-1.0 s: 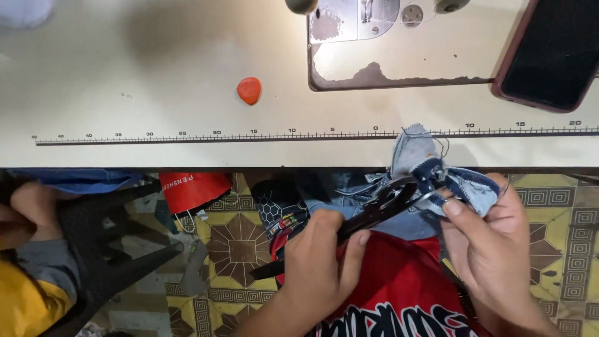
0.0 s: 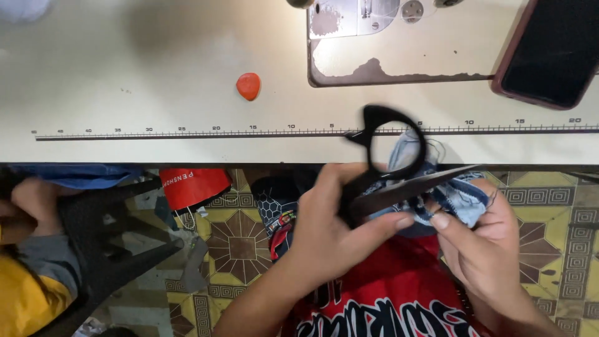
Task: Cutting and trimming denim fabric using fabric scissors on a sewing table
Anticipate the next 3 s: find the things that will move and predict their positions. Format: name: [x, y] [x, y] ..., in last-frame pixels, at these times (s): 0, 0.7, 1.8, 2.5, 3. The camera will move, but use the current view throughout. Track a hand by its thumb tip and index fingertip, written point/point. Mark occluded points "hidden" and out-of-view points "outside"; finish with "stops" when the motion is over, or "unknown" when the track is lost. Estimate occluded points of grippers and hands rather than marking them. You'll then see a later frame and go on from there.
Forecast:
black fabric scissors: [374, 183] [408, 184] [346, 214] [400, 132] [157, 108]
blue denim fabric piece: [440, 187] [438, 184] [415, 175] [459, 177] [451, 199]
left hand: [404, 222]/[371, 177] [395, 204]/[378, 191] [360, 219]/[341, 227] [430, 169]/[392, 153] [185, 117]/[165, 114]
right hand: [436, 219]/[451, 196] [410, 213]/[414, 192] [404, 205]/[407, 193] [474, 194]/[472, 175] [495, 205]/[489, 179]

